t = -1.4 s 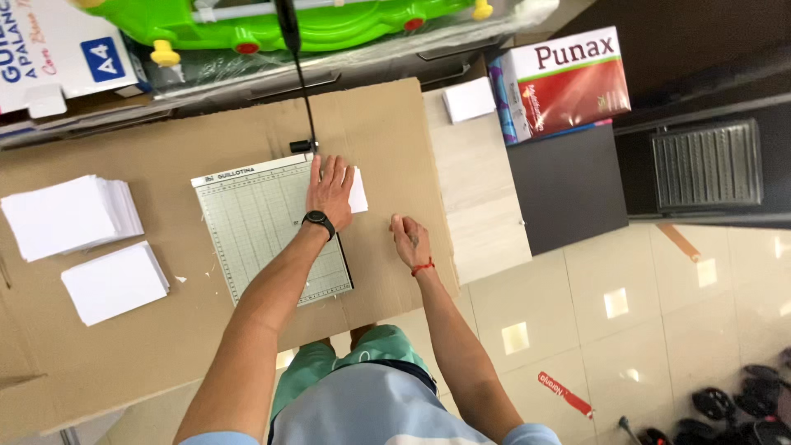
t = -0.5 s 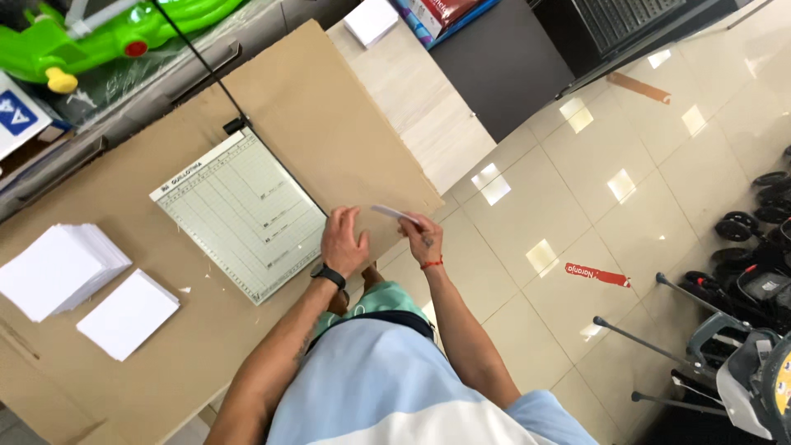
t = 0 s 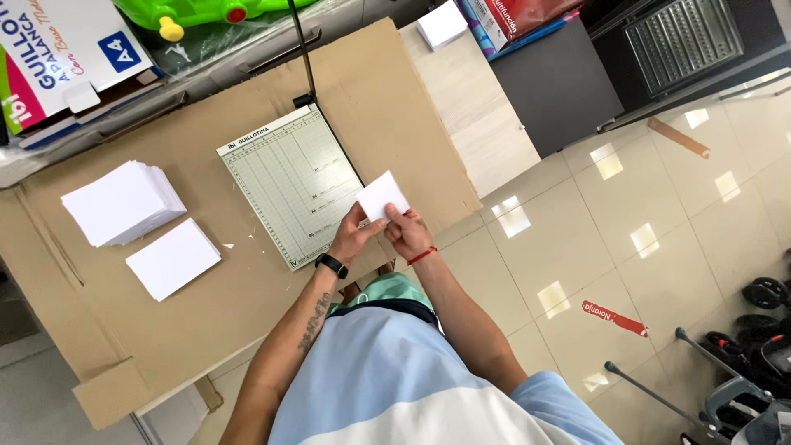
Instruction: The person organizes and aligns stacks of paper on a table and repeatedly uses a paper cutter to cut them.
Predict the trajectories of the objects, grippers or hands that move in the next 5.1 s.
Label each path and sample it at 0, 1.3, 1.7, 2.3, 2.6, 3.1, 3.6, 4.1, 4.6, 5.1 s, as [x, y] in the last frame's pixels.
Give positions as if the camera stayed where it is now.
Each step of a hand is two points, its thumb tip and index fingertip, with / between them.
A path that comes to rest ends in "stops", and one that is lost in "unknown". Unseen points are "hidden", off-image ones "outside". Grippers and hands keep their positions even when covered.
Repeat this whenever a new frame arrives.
small stack of cut white paper: [382, 198] [412, 190] [434, 169] [436, 149] [440, 139] [448, 25] [442, 17] stops
left hand: [388, 219]/[378, 196] [426, 192]/[436, 172] [451, 153]/[457, 147] [425, 143]/[422, 160] [427, 134]/[420, 150] [453, 224]/[447, 234] [457, 224]/[452, 238] [431, 215]/[421, 233] [305, 275]/[294, 304] [250, 309]/[229, 294]
right hand: [387, 202]/[391, 212] [411, 190]/[406, 186] [424, 165]/[431, 175] [442, 145]/[433, 146] [438, 141]/[440, 144] [452, 26]/[455, 37] [469, 113]/[470, 127] [415, 190]/[417, 195] [268, 256]/[271, 253] [211, 270]/[192, 253]

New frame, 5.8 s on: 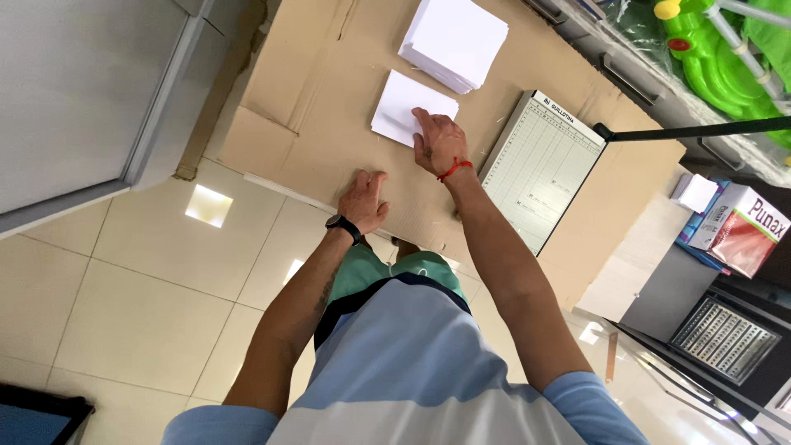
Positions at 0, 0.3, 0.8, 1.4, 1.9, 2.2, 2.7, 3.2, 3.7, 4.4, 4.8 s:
thin bunch of white paper sheets: [413, 110] [413, 110] [413, 110] [413, 110] [415, 106] [419, 108] [499, 166] [378, 202] [335, 211] [343, 203] [397, 181]
left hand: [387, 206]/[385, 178] [388, 204]/[386, 177] [388, 202]/[386, 175] [389, 201]/[386, 175] [388, 199]/[386, 174] [388, 199]/[384, 175] [390, 200]/[384, 176] [380, 198]/[403, 160] [314, 202]/[348, 163] [322, 188]/[358, 156] [383, 170]/[422, 155]
right hand: [414, 138]/[415, 111] [407, 145]/[413, 109] [411, 143]/[414, 110] [408, 147]/[410, 111] [417, 137]/[413, 126] [435, 122]/[427, 119] [525, 177]/[521, 170] [401, 191]/[393, 198] [405, 155]/[405, 121] [424, 127]/[424, 127] [386, 208]/[382, 202]

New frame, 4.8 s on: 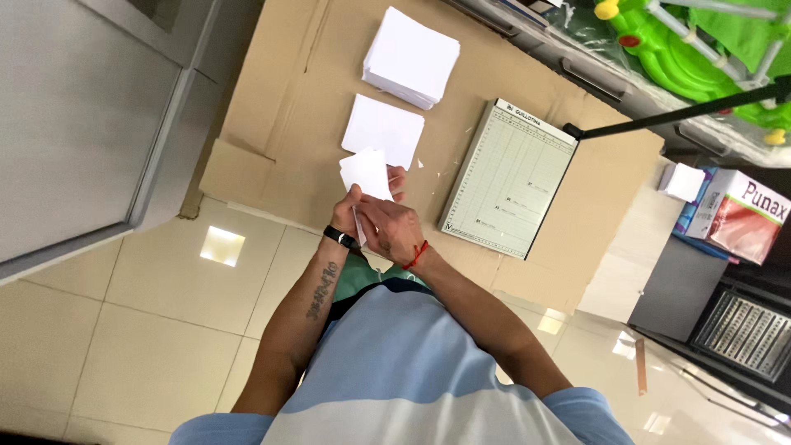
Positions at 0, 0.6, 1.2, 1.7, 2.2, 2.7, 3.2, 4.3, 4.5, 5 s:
thin bunch of white paper sheets: [368, 188] [475, 206] [487, 208] [519, 190] [510, 209] [507, 205] [525, 201] [538, 225] [518, 244] [557, 182]
left hand: [354, 179]/[394, 163] [448, 201]/[454, 193] [474, 204]/[481, 199] [493, 214]/[489, 196] [491, 212]/[482, 216] [486, 203]/[494, 196] [483, 205]/[481, 185] [509, 223]/[503, 232] [502, 228]/[490, 235] [541, 189]/[554, 170]
right hand: [359, 214]/[355, 209] [501, 213]/[504, 209] [503, 217]/[503, 208] [525, 211]/[522, 211] [504, 218]/[515, 213] [514, 209]/[514, 203] [526, 211]/[525, 218] [532, 231]/[532, 227] [531, 248]/[530, 247] [563, 188]/[561, 191]

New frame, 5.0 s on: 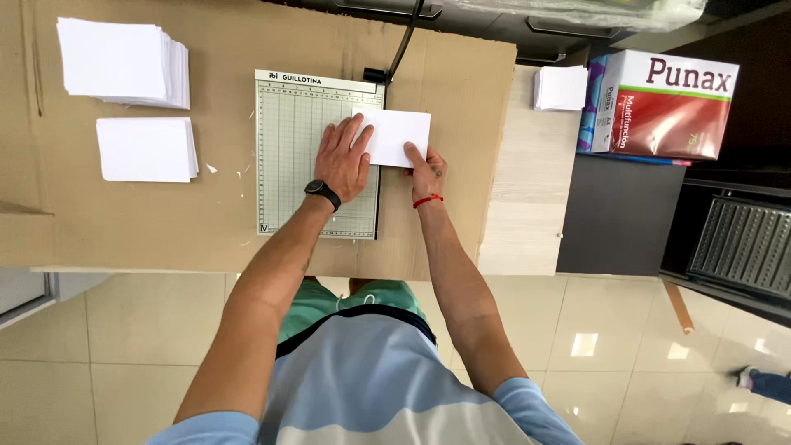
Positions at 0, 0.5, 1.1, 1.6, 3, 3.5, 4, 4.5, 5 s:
black paper cutter blade arm: [409, 30] [409, 30] [409, 30] [409, 30] [386, 174] [390, 177] [388, 175] [392, 184] [441, 35]
left hand: [367, 153]/[372, 126] [364, 157]/[367, 122] [366, 153]/[367, 120] [368, 154]/[368, 122] [372, 157]/[377, 124] [374, 159]/[385, 130] [378, 160]/[381, 131] [378, 158]/[383, 129] [386, 157]/[392, 127]
right hand: [404, 141]/[407, 146] [403, 143]/[403, 147] [404, 142]/[403, 145] [406, 143]/[405, 146] [373, 262]/[400, 244] [373, 257]/[388, 250] [371, 257]/[382, 263] [375, 279]/[401, 241] outside/[468, 19]

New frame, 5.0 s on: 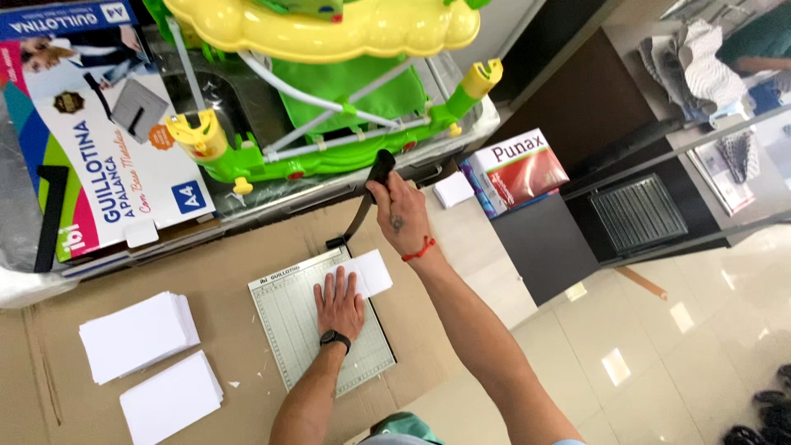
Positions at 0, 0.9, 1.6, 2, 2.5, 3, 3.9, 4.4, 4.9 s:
black paper cutter blade arm: [367, 201] [349, 199] stops
thin bunch of white paper sheets: [356, 277] [370, 272] stops
thin bunch of white paper sheets: [171, 398] [171, 398] [171, 398] [171, 398] [171, 398] [159, 394] [153, 393] [157, 392] [140, 395]
left hand: [361, 293]/[355, 269] [359, 298]/[341, 279] [357, 297]/[341, 278] [329, 410]/[328, 426] outside outside outside outside outside
right hand: [369, 182]/[380, 188] [381, 279]/[380, 281] [417, 343]/[418, 337] [344, 381]/[345, 380] [194, 418]/[171, 406] [196, 399]/[173, 390] [186, 400]/[165, 386] [197, 408]/[164, 380] [170, 387]/[168, 383]

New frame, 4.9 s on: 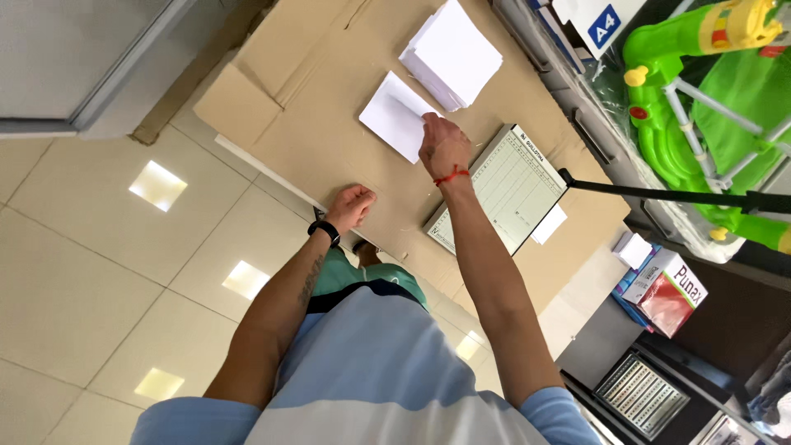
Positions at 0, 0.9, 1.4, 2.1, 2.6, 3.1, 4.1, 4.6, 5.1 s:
black paper cutter blade arm: [680, 197] [680, 197] [680, 197] [680, 197] [680, 197] [680, 197] [643, 282] [530, 247] [698, 301]
thin bunch of white paper sheets: [407, 104] [546, 229] [512, 257] [544, 240] [557, 224] [555, 224] [561, 226] [560, 232] [568, 233]
left hand: [377, 195]/[374, 200] [453, 234]/[455, 229] [493, 243]/[478, 244] [535, 226]/[539, 220] [540, 224]/[547, 212] [540, 225]/[547, 212] [543, 231]/[556, 215] [540, 233]/[551, 216] [548, 236]/[561, 219]
right hand: [427, 128]/[423, 122] [530, 233]/[529, 233] [522, 263]/[526, 260] [552, 248]/[548, 248] [557, 226]/[552, 227] [558, 227]/[551, 231] [590, 336]/[606, 320] [486, 301]/[481, 304] [659, 316]/[677, 312]

